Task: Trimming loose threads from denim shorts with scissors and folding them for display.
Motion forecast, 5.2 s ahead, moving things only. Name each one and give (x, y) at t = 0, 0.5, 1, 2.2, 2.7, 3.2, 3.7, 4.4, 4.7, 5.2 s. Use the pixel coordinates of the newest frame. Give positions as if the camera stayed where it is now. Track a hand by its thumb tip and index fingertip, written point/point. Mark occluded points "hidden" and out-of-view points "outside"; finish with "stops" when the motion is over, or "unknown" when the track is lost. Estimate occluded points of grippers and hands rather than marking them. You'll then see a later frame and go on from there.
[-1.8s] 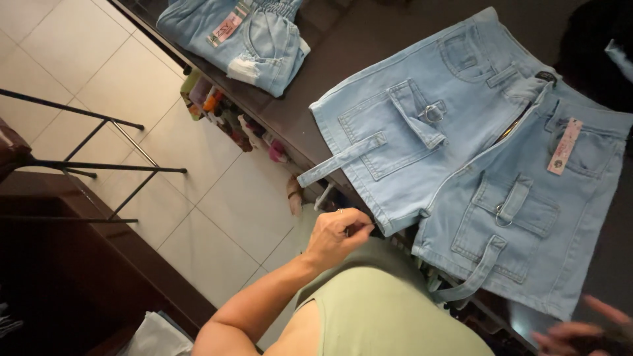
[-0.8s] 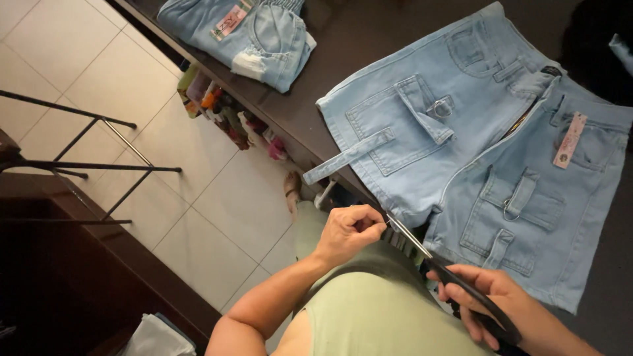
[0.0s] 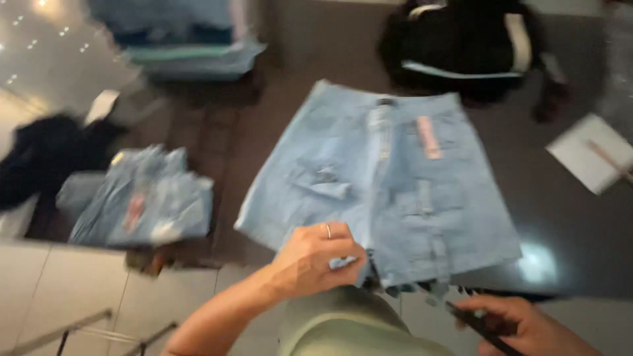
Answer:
black-handled scissors: (470, 318) (612, 269) outside (621, 228) (538, 210) (499, 156) (548, 188) outside outside outside
left hand: (360, 256)/(360, 261) (607, 177)/(597, 179) (619, 118)/(617, 120) (403, 121)/(429, 118) (444, 110)/(447, 110) (438, 89)/(453, 92) (488, 112)/(488, 112) (559, 181)/(558, 185) (629, 150)/(622, 154) (629, 189)/(617, 165)
right hand: (471, 335)/(452, 309) (613, 299)/(626, 272) outside (620, 256)/(632, 230) (557, 242)/(552, 208) (507, 181)/(508, 152) (556, 216)/(565, 186) outside outside (631, 249)/outside

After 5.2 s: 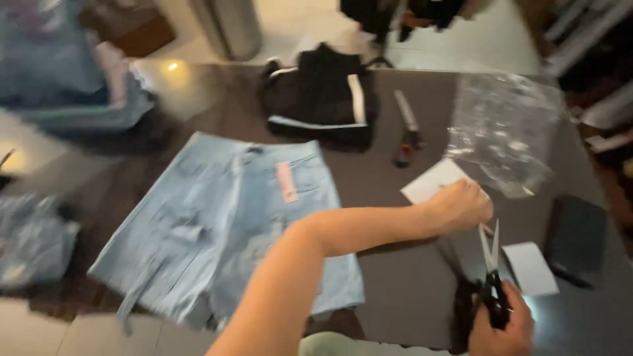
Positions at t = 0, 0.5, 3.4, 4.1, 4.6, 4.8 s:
black-handled scissors: (493, 277) (449, 259) (304, 244) (190, 190) (187, 185) (193, 193)
left hand: (487, 234)/(474, 210) (198, 169)/(193, 148) (143, 162)/(149, 165) (165, 157)/(162, 162) (153, 153)/(155, 154) (129, 184)/(131, 186)
right hand: (482, 297)/(506, 284) (460, 269)/(454, 247) (308, 260)/(309, 217) (199, 209)/(193, 181) (196, 203)/(189, 176) (199, 218)/(193, 186)

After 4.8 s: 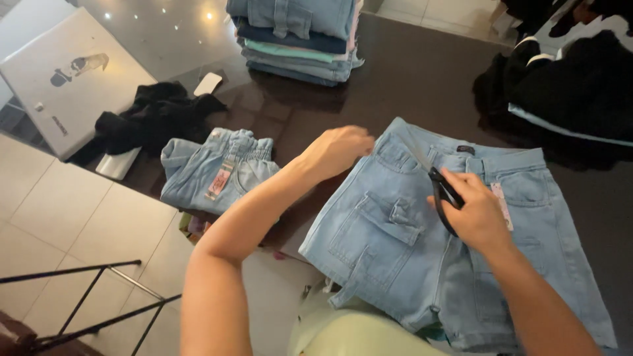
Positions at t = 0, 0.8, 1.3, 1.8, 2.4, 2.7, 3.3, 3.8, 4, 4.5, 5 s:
light blue denim cargo shorts with straps: (450, 235) (450, 235) (450, 235) (450, 235) (450, 235) (450, 235) (450, 235) (450, 235) (450, 235) (473, 185) (444, 210)
black-handled scissors: (435, 178) (415, 207) (411, 206) (399, 192) (412, 205) (583, 275) outside outside outside hidden hidden
left hand: (362, 150)/(366, 153) (342, 166)/(339, 165) (355, 171)/(349, 173) (358, 166)/(355, 168) (379, 165)/(381, 169) (491, 204)/(485, 206) outside (577, 228)/(583, 229) (387, 165)/(372, 134) (393, 129)/(395, 117) (328, 210)/(341, 220)
right hand: (436, 207)/(438, 171) (428, 234)/(419, 199) (428, 232)/(418, 198) (419, 216)/(405, 184) (432, 229)/(419, 200) (588, 311)/(592, 304) outside outside outside (588, 182)/(600, 177) (564, 298)/(528, 267)

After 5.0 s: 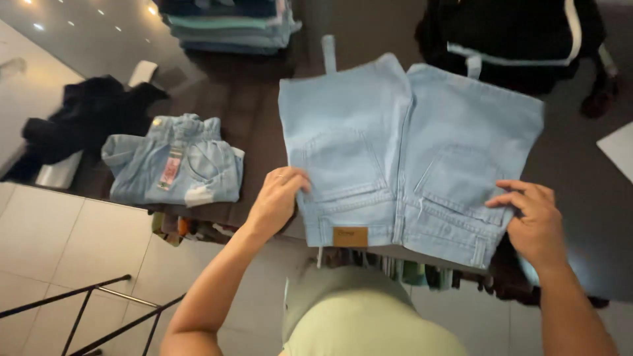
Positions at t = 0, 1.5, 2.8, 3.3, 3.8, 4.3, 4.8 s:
black-handled scissors: hidden outside (471, 224) (456, 222) (455, 223) (477, 212) (479, 217)
left hand: (288, 184)/(303, 192) (398, 214)/(412, 212) (419, 214)/(423, 221) (417, 217)/(420, 226) (418, 217)/(423, 227) (403, 203)/(401, 207) (388, 195)/(394, 195)
right hand: (526, 226)/(491, 204) outside (489, 241)/(474, 240) (472, 237)/(455, 235) (466, 240)/(454, 236) (484, 233)/(471, 227) (483, 243)/(473, 227)

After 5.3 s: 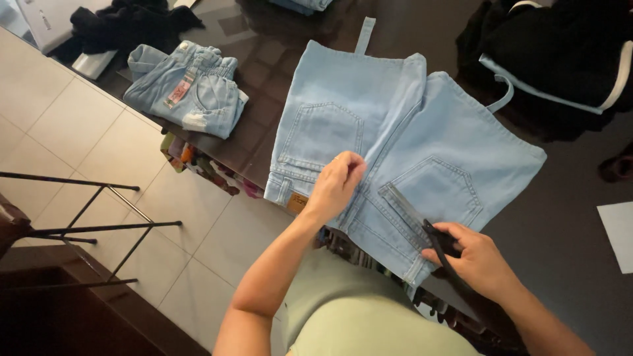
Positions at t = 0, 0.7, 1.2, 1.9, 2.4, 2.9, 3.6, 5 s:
black-handled scissors: (429, 229) (474, 254) (486, 289) (459, 290) (520, 295) (532, 290) (549, 283) hidden
left hand: (362, 170)/(361, 174) (404, 247)/(406, 251) (412, 235)/(406, 244) (415, 238)/(415, 245) (424, 251)/(424, 256) (421, 257)/(422, 252) (322, 168)/(324, 169) (264, 160)/(261, 158)
right hand: (425, 256)/(429, 229) (462, 280)/(473, 252) (479, 323)/(492, 291) (480, 324)/(467, 284) (512, 319)/(530, 286) (498, 295)/(504, 275) (546, 292)/(552, 276) unknown

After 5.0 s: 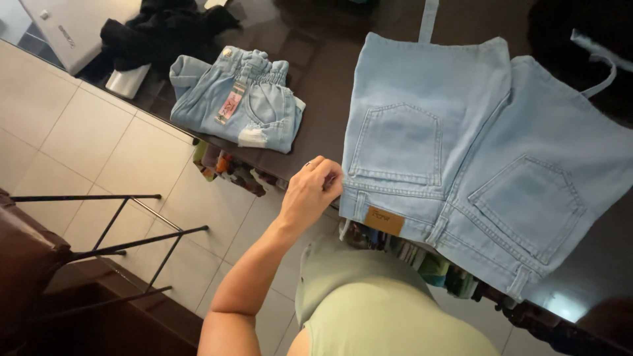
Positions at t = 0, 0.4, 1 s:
left hand: (339, 179)/(336, 177) (339, 173)/(342, 174) (361, 182)/(389, 176)

